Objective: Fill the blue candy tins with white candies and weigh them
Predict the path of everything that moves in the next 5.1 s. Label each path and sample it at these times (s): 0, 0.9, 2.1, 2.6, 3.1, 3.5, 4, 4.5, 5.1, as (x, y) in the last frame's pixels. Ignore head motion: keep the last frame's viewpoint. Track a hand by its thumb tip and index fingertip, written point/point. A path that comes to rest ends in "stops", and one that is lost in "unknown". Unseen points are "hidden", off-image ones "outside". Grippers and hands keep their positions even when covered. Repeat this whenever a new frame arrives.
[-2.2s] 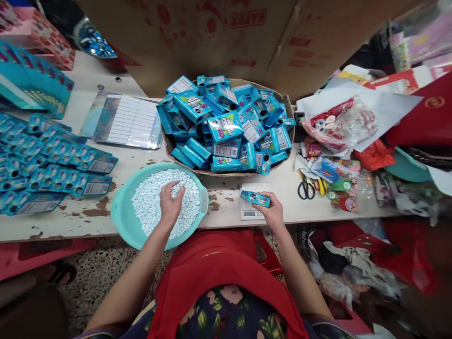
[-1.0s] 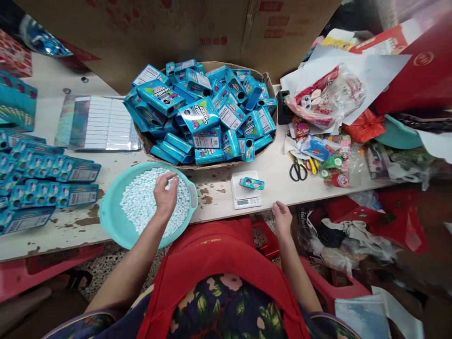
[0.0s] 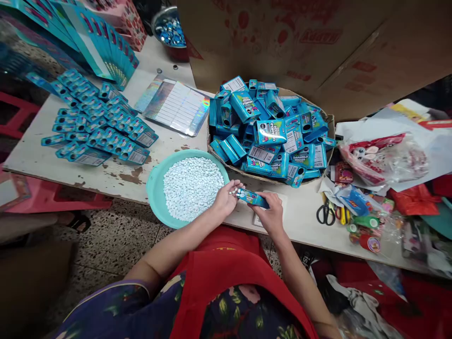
blue candy tin: (251, 198) (263, 201) (289, 206) (242, 180) (155, 145) (151, 147) stops
blue candy tin: (295, 175) (295, 175) (295, 175) (295, 175) (294, 175) (329, 188) (223, 194) (200, 198) (203, 194)
left hand: (235, 181)/(238, 182) (217, 180)/(216, 179) (267, 204)/(269, 196) (241, 188)/(241, 173) (155, 147)/(146, 142) (196, 173)/(194, 166) (199, 181)/(197, 185) (181, 178)/(182, 180) (181, 169)/(182, 176)
right hand: (249, 202)/(256, 194) (263, 208)/(269, 200) (304, 227)/(305, 226) (297, 194)/(306, 188) (286, 174)/(302, 175) (326, 189)/(344, 188) (216, 198)/(223, 189) (196, 201)/(198, 192) (197, 198)/(200, 189)

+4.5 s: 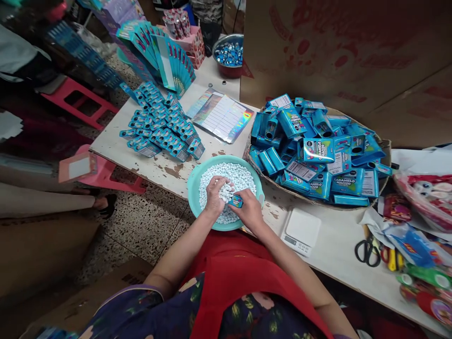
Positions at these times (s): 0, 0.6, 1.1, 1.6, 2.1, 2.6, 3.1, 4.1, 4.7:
blue candy tin: (236, 201) (239, 198) (242, 198) (240, 199) (250, 203) (245, 200) (239, 201) (240, 198) (251, 205)
left hand: (225, 179)/(224, 181) (228, 171)/(226, 178) (233, 172)/(231, 179) (235, 175)/(235, 182) (233, 185)/(229, 182) (226, 176)/(226, 181) (231, 174)/(230, 180) (235, 171)/(233, 176) (231, 175)/(229, 175)
right hand: (231, 203)/(233, 195) (232, 200)/(236, 192) (236, 200)/(239, 192) (233, 200)/(237, 193) (245, 205)/(251, 196) (240, 203)/(245, 195) (234, 202)/(239, 193) (235, 201)/(239, 192) (248, 211)/(254, 200)

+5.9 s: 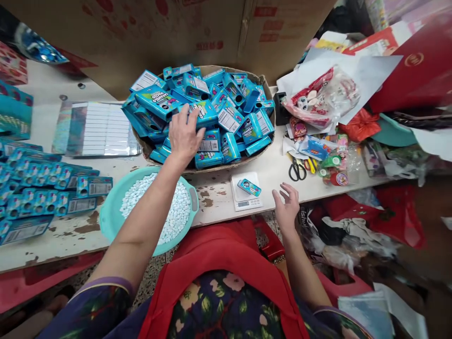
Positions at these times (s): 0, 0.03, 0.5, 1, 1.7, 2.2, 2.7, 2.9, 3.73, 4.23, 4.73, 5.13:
blue candy tin: (249, 187) (249, 187) (249, 187) (249, 187) (249, 187) (249, 187) (245, 188) (187, 185) (97, 179) stops
blue candy tin: (199, 114) (199, 114) (250, 209) (265, 209) (278, 209) (287, 213) (283, 211) (263, 212) (223, 209) (194, 204) (158, 218) (158, 217)
left hand: (209, 128)/(197, 112) (207, 127)/(195, 113) (245, 206)/(247, 191) (170, 198)/(169, 197) (189, 188)/(190, 191) (246, 183)/(249, 186) (238, 193)/(242, 187) (185, 191)/(182, 179) (133, 191)/(130, 184) (170, 193)/(167, 194) (117, 206)/(128, 208) (118, 200)/(126, 205)
right hand: (275, 192)/(280, 185) (275, 192)/(279, 185) (251, 216)/(259, 197) unknown

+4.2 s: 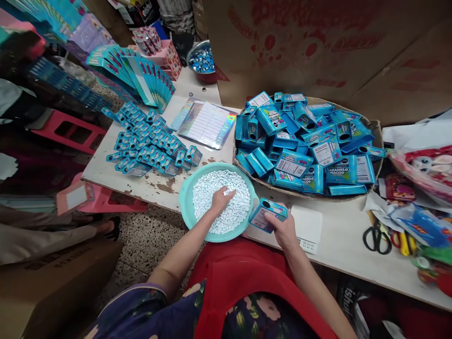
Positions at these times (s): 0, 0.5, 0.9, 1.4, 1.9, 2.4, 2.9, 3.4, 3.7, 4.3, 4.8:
blue candy tin: (269, 215) (235, 209) (232, 208) (233, 204) (234, 203) (233, 201) (236, 203) (233, 204) stops
left hand: (235, 191)/(230, 189) (215, 185)/(218, 190) (218, 181)/(218, 187) (224, 179)/(223, 182) (226, 177)/(226, 180) (219, 177)/(222, 178) (230, 199)/(229, 194) (215, 189)/(214, 190) (210, 185)/(209, 186) (214, 183)/(212, 182) (215, 180)/(213, 181)
right hand: (265, 213)/(270, 206) (230, 212)/(235, 204) (229, 211)/(232, 202) (229, 208)/(233, 199) (229, 205)/(232, 197) (227, 204)/(231, 196) (232, 206)/(236, 198) (232, 208)/(233, 200) (225, 207)/(226, 200) stops

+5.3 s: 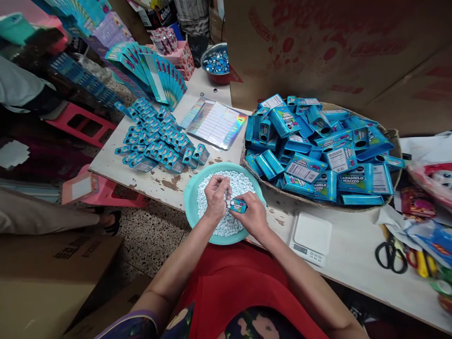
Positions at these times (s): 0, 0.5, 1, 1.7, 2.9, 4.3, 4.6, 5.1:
blue candy tin: (237, 205) (237, 207) (235, 205) (238, 206) (326, 232) stops
blue candy tin: hidden hidden hidden hidden (268, 167) (313, 265) (339, 286) (346, 287)
left hand: (228, 178)/(226, 183) (231, 180)/(228, 187) (224, 180)/(223, 188) (223, 180)/(219, 188) (272, 184)/(264, 159) (301, 220)/(297, 218) (327, 226)/(328, 230) (332, 220)/(328, 222)
right hand: (232, 208)/(235, 200) (231, 209)/(235, 200) (230, 208)/(234, 199) (232, 212)/(238, 202) (330, 249)/(342, 242) (311, 270)/(313, 262) (338, 290)/(338, 284) (344, 291)/(345, 284)

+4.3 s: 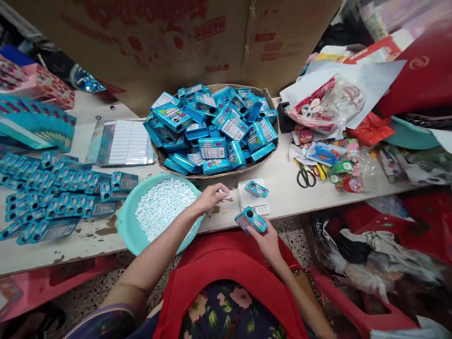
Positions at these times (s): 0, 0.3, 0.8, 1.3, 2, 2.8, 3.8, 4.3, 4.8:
blue candy tin: (256, 189) (256, 189) (256, 189) (254, 187) (175, 206) (196, 214) (120, 220) (95, 220) (91, 222)
blue candy tin: (251, 221) (275, 224) (281, 220) (285, 219) (226, 194) (220, 194) (220, 194) (219, 193) (221, 198)
left hand: (227, 194)/(227, 194) (252, 186)/(255, 188) (251, 180)/(252, 182) (244, 189)/(245, 190) (171, 215)/(171, 212) (180, 198)/(191, 204) (131, 232)/(134, 224) (99, 227)/(98, 232) (169, 207)/(165, 205)
right hand: (249, 226)/(253, 219) (274, 227)/(277, 222) (279, 225)/(282, 219) (283, 221)/(288, 217) (225, 200)/(232, 191) (201, 221)/(206, 209) (190, 209)/(191, 195) (234, 189)/(221, 185) (220, 200)/(228, 191)

